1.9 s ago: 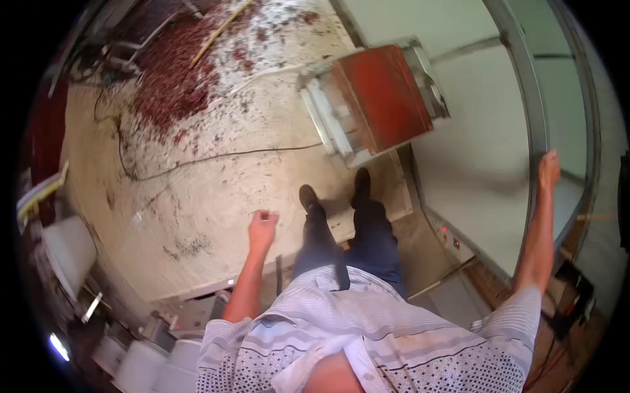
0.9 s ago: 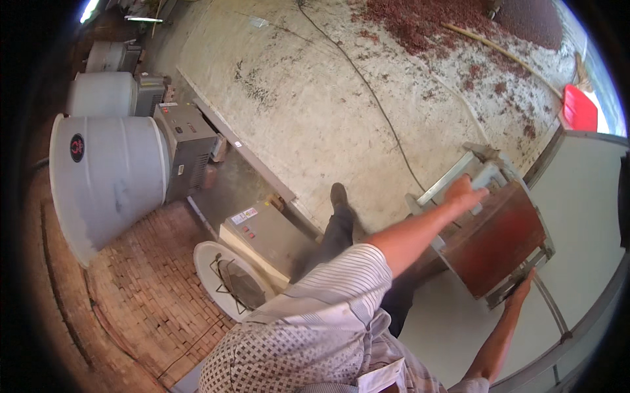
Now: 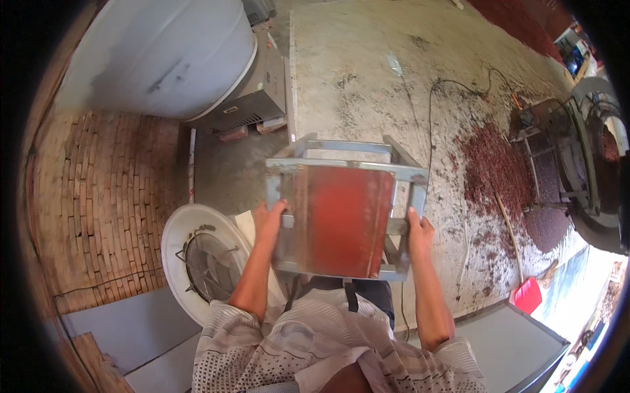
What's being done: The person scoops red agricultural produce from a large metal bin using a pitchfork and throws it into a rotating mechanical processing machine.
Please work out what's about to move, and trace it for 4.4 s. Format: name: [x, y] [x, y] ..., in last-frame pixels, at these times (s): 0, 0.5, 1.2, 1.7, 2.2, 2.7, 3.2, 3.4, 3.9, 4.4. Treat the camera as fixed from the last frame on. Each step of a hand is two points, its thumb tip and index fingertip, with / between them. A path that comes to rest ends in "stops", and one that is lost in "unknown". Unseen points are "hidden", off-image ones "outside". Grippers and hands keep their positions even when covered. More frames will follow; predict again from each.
metal stool with red seat: [345, 214] [255, 145] [216, 142] [217, 157] [224, 163] [211, 162] outside stops
left hand: [283, 202]/[279, 202] [217, 173]/[219, 177] [177, 157]/[180, 163] [179, 155]/[178, 160] [188, 159]/[187, 165] [189, 171]/[186, 171] [307, 243]/[306, 243] [315, 225]/[312, 224] [394, 260]/[392, 257] [444, 321]/[443, 316]
right hand: [412, 210]/[409, 221] [323, 126]/[331, 139] [256, 116]/[268, 126] [254, 138]/[267, 146] [251, 144]/[266, 150] [229, 153]/[240, 155] [364, 232]/[368, 237] [416, 297]/[415, 298] outside outside

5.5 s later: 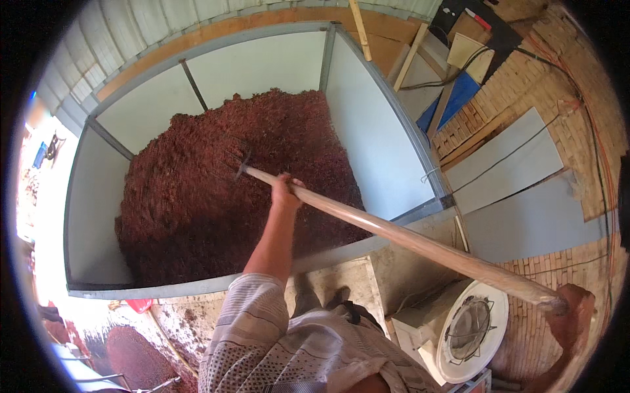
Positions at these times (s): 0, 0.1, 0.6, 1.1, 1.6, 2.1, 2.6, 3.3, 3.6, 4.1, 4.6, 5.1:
wooden-handled pitchfork: [369, 222] [374, 219] [424, 225] [369, 204] [317, 190] [311, 193] [302, 196] [255, 210] [234, 220] [218, 276] [239, 337] [257, 378]
clump of red produce: hidden hidden hidden hidden hidden [250, 102] [218, 97] [142, 144] [104, 170] [59, 270] [131, 384] outside
left hand: [287, 174]/[292, 178] [304, 179]/[307, 183] [380, 193]/[381, 198] [333, 169]/[331, 170] [303, 159]/[301, 163] [297, 158]/[294, 161] [282, 162]/[279, 165] [233, 187]/[234, 192] [214, 200]/[215, 206] [190, 263]/[193, 268] [237, 335]/[241, 337] [257, 376]/[260, 376]
right hand: [558, 305]/[564, 295] [573, 299]/[577, 293] unknown

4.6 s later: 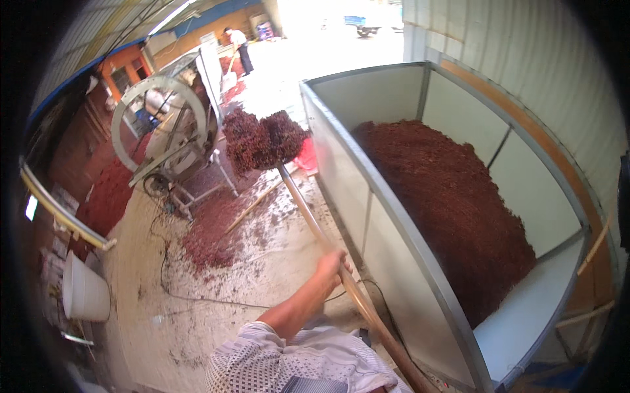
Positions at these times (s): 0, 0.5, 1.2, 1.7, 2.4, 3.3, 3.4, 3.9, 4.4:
wooden-handled pitchfork: [331, 253] [270, 269] [197, 197] [206, 239] [302, 281] [477, 354] [452, 374] [468, 361] [478, 327]
clump of red produce: [263, 140] [210, 195] [141, 121] hidden hidden hidden hidden hidden hidden
left hand: [346, 251]/[345, 255] [287, 272]/[286, 276] [196, 186]/[196, 190] [191, 212]/[190, 219] [279, 215]/[275, 224] [485, 296]/[480, 300] [481, 320]/[475, 324] [474, 329]/[469, 330] [483, 308]/[478, 308]
right hand: outside outside [295, 306]/[297, 304] [366, 344]/[371, 340] outside unknown

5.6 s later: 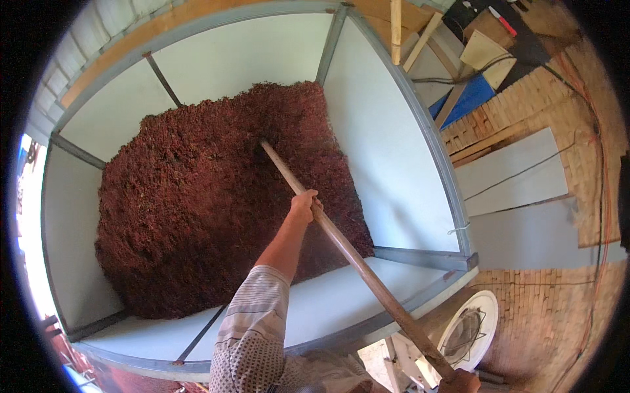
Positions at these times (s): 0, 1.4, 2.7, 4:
wooden-handled pitchfork: [337, 238] [340, 251] outside outside
left hand: [314, 190]/[314, 197] [303, 197]/[301, 203] outside outside
right hand: [449, 377]/[455, 381] [466, 357]/[471, 357] [448, 322]/[449, 311] outside

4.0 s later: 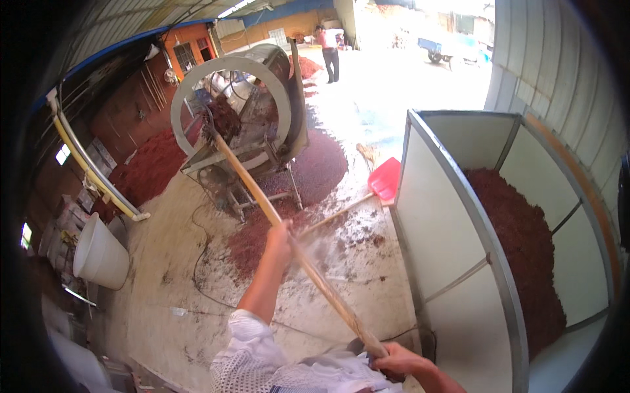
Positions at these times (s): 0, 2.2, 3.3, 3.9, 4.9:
wooden-handled pitchfork: [287, 239] outside [531, 378] [536, 370] [538, 337]
clump of red produce: hidden hidden [582, 321] [589, 317] [598, 216]
left hand: [292, 222]/[292, 228] outside [536, 366]/[534, 366] [540, 359]/[539, 357] [551, 315]/[550, 317]

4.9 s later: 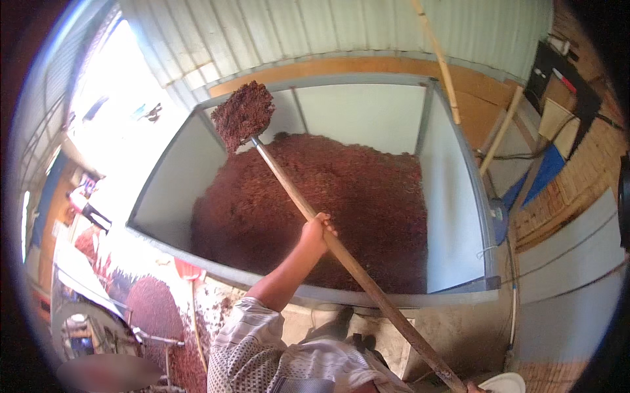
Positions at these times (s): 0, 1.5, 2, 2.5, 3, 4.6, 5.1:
wooden-handled pitchfork: [335, 246] outside outside outside outside [429, 277] [460, 272]
clump of red produce: [243, 114] [139, 392] hidden hidden hidden hidden hidden
left hand: [326, 215]/[326, 218] [238, 392]/outside [150, 383]/[154, 385] outside [201, 386]/[205, 391] [428, 262]/[430, 270] [449, 257]/[450, 264]
right hand: outside/[468, 384] [423, 349]/[423, 337] outside [359, 365]/[356, 360] [402, 375]/[405, 367] unknown

